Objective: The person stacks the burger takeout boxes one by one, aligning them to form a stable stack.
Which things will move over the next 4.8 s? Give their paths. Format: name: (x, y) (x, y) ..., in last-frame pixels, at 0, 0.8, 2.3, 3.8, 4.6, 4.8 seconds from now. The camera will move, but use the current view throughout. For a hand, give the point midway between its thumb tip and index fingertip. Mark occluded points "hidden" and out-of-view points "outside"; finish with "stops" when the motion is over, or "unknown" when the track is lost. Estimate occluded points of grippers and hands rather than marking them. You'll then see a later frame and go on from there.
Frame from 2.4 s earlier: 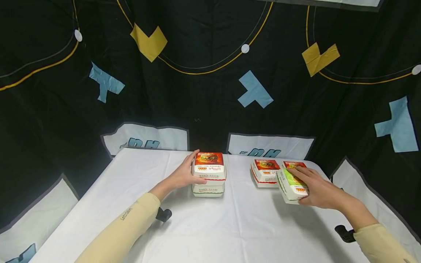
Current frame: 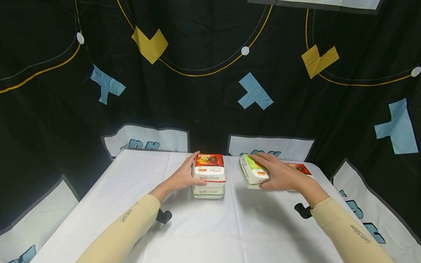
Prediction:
green-topped burger box: (255, 171) (245, 165) (228, 157) (215, 156) (211, 156) (211, 157)
right hand: (248, 170) (238, 163) (222, 156) (209, 155) (202, 155) (201, 156)

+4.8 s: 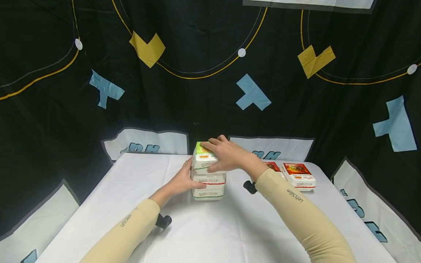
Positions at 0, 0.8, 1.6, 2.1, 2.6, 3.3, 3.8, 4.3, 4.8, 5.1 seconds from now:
left hand: (200, 169) (199, 169) (199, 169) (200, 168) (194, 158) (196, 152) stops
right hand: (200, 157) (197, 157) (197, 156) (198, 157) (198, 157) (198, 157) (200, 158) (203, 157) (216, 153) (224, 152)

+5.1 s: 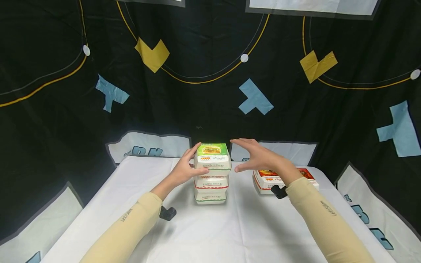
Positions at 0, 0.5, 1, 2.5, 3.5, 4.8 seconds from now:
right hand: (227, 155) (240, 157) (248, 161) (254, 173) (257, 179) (256, 179)

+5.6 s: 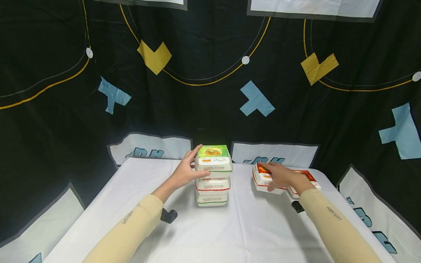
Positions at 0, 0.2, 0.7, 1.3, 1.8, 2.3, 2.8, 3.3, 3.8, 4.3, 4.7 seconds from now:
red-topped burger box: (270, 178) (268, 176) (263, 170) (259, 162) (257, 156) (256, 151) (250, 147) (246, 145) (241, 141) (234, 140) (228, 141)
right hand: (257, 175) (255, 172) (252, 167) (249, 160) (248, 155) (246, 149) (241, 146) (237, 143) (232, 141) (226, 140) (220, 141)

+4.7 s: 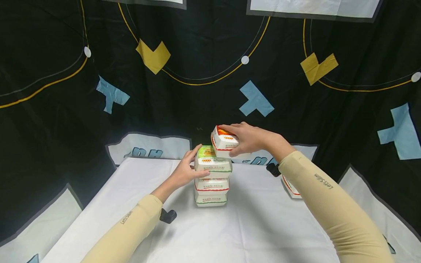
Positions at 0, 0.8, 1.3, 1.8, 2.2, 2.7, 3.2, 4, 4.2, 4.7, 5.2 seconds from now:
red-topped burger box: (228, 141) (220, 143) (216, 145) stops
left hand: (201, 157) (200, 157) (200, 157) (200, 157) (201, 158) (201, 157) (195, 147) (198, 143) stops
right hand: (219, 141) (210, 142) (205, 144) (203, 144) (203, 145) (202, 146) (202, 146) (203, 146) (203, 145) (214, 141) (236, 141)

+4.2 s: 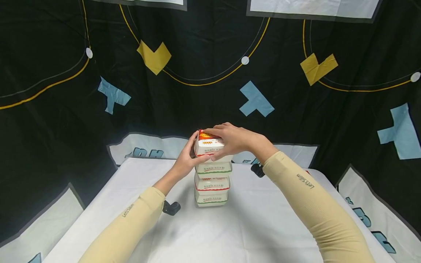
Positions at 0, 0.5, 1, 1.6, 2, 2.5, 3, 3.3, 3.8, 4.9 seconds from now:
right hand: (204, 145) (214, 141) (236, 141) (258, 150) (266, 156) (275, 164) (281, 172) (283, 176) (287, 182) (287, 183)

